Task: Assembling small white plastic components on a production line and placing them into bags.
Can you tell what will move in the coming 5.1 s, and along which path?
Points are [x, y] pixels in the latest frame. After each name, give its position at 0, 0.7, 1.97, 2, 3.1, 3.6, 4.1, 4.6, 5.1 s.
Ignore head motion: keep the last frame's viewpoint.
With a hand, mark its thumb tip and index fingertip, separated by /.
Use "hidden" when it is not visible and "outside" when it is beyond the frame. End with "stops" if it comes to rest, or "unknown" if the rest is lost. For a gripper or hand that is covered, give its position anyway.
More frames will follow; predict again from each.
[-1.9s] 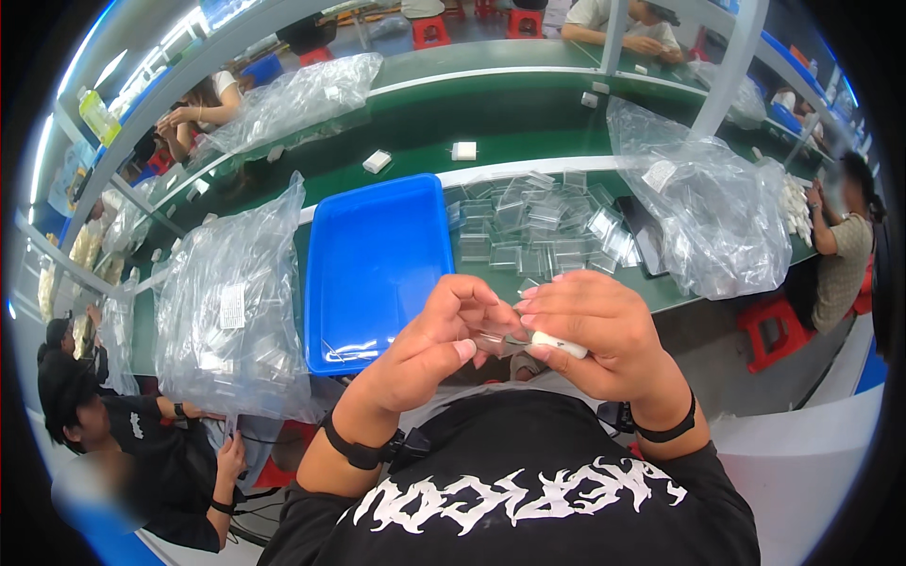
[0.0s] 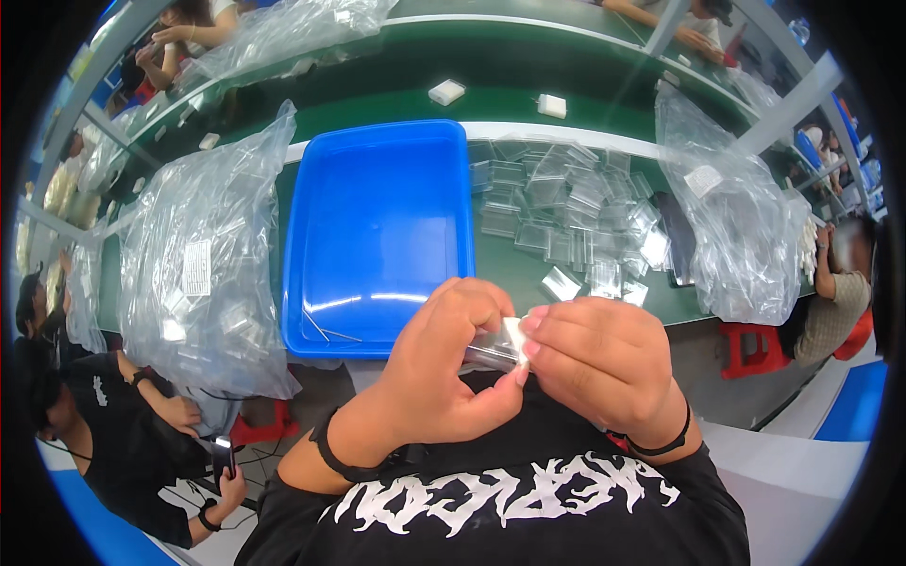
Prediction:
white plastic insert with cap and wires: [518, 338] [517, 318] [529, 309] [530, 310] [520, 311] [529, 326] [528, 355] [496, 315] [513, 333]
clear plastic case: [491, 348] [478, 330] [482, 324] [483, 324] [496, 316] [511, 332] [496, 324] [482, 317] [499, 332]
left hand: [514, 369]/[499, 324] [485, 350]/[484, 304] [497, 358]/[490, 282] [497, 357]/[489, 282] [494, 350]/[489, 289] [497, 350]/[510, 321] [484, 371]/[510, 357] [501, 353]/[482, 288] [504, 346]/[514, 318]
right hand: [539, 368]/[540, 346] [525, 353]/[517, 331] [531, 330]/[522, 262] [530, 330]/[523, 263] [544, 326]/[534, 304] [539, 347]/[533, 309] [533, 372]/[536, 344] [558, 333]/[549, 278] [546, 363]/[534, 319]

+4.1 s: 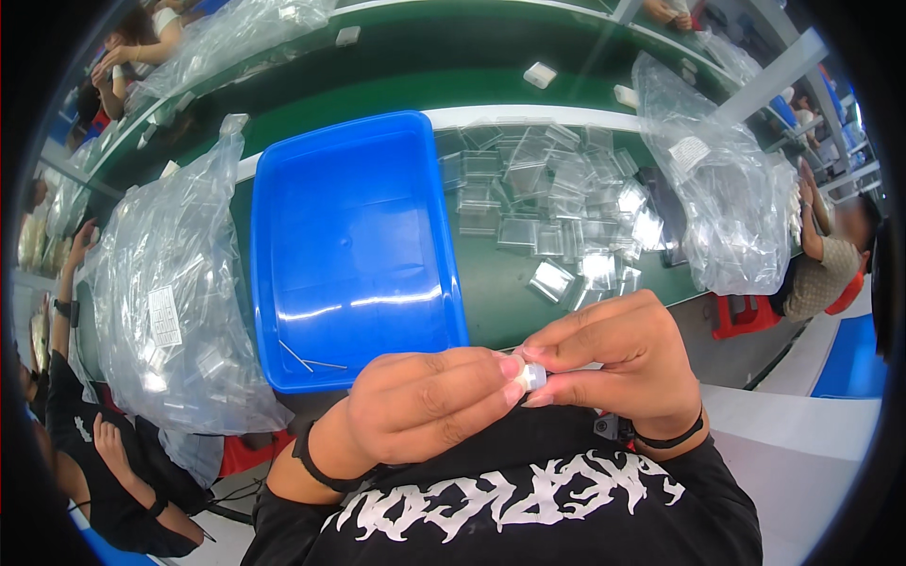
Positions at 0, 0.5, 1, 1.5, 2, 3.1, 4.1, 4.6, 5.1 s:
white plastic insert with cap and wires: [529, 376] [490, 335] [511, 354] [510, 360] [505, 371] [510, 390] [500, 399] [485, 347] [459, 337]
clear plastic case: [491, 345] [474, 338] [495, 354] [499, 362] [498, 372] [507, 398] [499, 406] [484, 356] [459, 346]
left hand: [483, 396]/[510, 385] [499, 374]/[470, 307] [502, 369]/[509, 335] [509, 374]/[515, 341] [512, 383]/[513, 348] [502, 442]/[496, 352] [492, 449]/[493, 367] [494, 403]/[452, 294] [430, 352]/[449, 275]
right hand: [537, 393]/[536, 364] [560, 350]/[545, 291] [548, 381]/[533, 339] [547, 377]/[542, 348] [541, 385]/[531, 356] [518, 429]/[517, 339] [513, 430]/[496, 359] [501, 394]/[488, 317] [491, 372]/[483, 292]

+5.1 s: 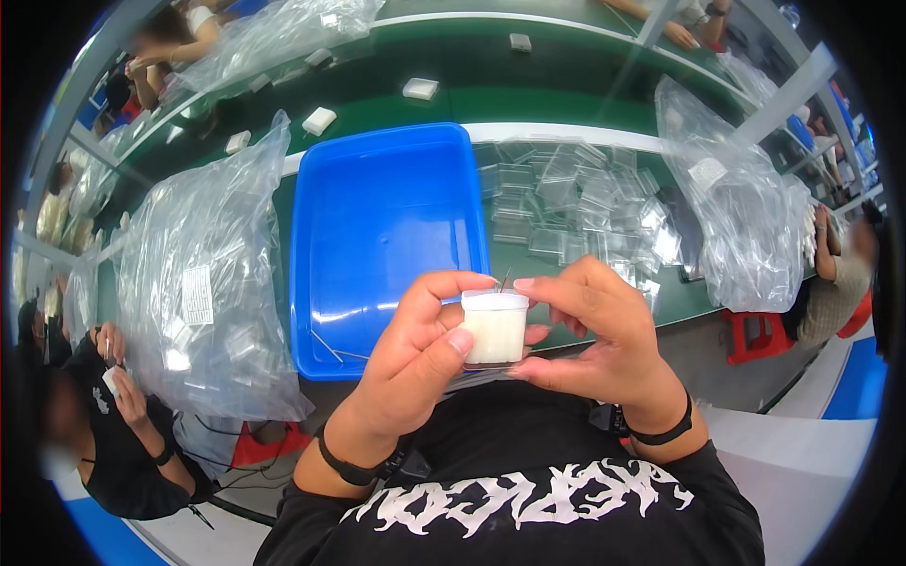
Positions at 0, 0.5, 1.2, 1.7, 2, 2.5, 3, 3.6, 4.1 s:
white plastic insert with cap and wires: [494, 327] [514, 351] [518, 346] [521, 326] [528, 337] [510, 316] [528, 329] [519, 342] [578, 95]
clear plastic case: [494, 335] [514, 358] [518, 354] [522, 333] [529, 344] [513, 322] [527, 325] [519, 338] [578, 96]
left hand: [468, 338]/[487, 271] [505, 407]/[495, 306] [506, 396]/[493, 305] [502, 364]/[497, 291] [506, 370]/[501, 302] [495, 363]/[479, 275] [519, 374]/[503, 295] [511, 378]/[491, 302] [438, 331]/[410, 271]
right hand: [520, 365]/[520, 285] [530, 400]/[522, 311] [530, 393]/[525, 297] [529, 362]/[536, 316] [534, 365]/[541, 334] [524, 352]/[528, 304] [542, 323]/[536, 268] [533, 379]/[519, 301] [614, 206]/[636, 166]

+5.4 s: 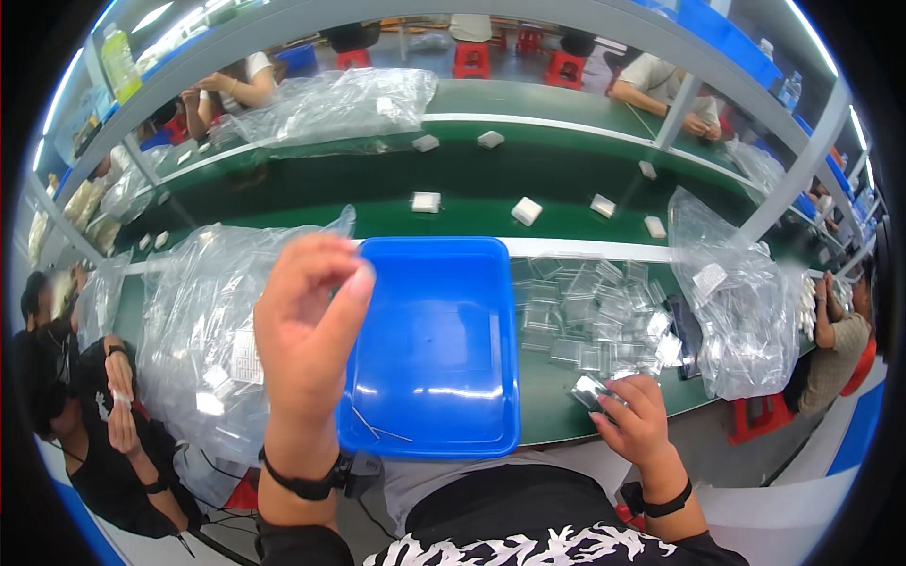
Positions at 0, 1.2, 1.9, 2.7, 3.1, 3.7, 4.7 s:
left hand: [367, 281]/[358, 267] [576, 241]/[569, 217] [462, 365]/[471, 352] [485, 282]/[496, 226] [465, 328]/[504, 227] [428, 290]/[444, 202] [347, 398]/[322, 388]
right hand: [597, 414]/[603, 400] [590, 419]/[603, 391] [595, 407]/[602, 378] [603, 426]/[612, 395] [559, 428]/[575, 384] [375, 334]/[429, 205] [341, 369]/[380, 434]

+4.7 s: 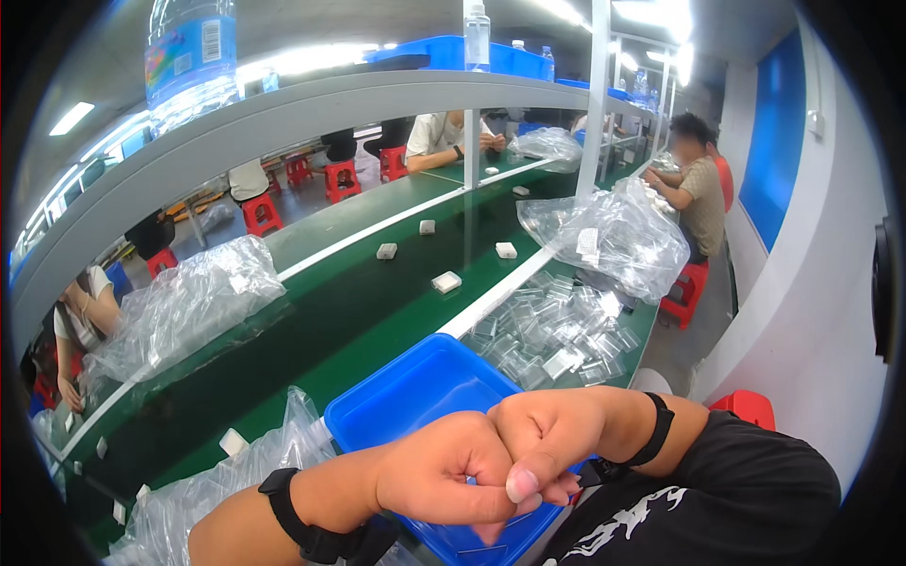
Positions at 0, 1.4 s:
left hand: [520, 510]/[482, 534] [444, 423]/[459, 429]
right hand: [504, 489]/[562, 506] [570, 348]/[559, 367]

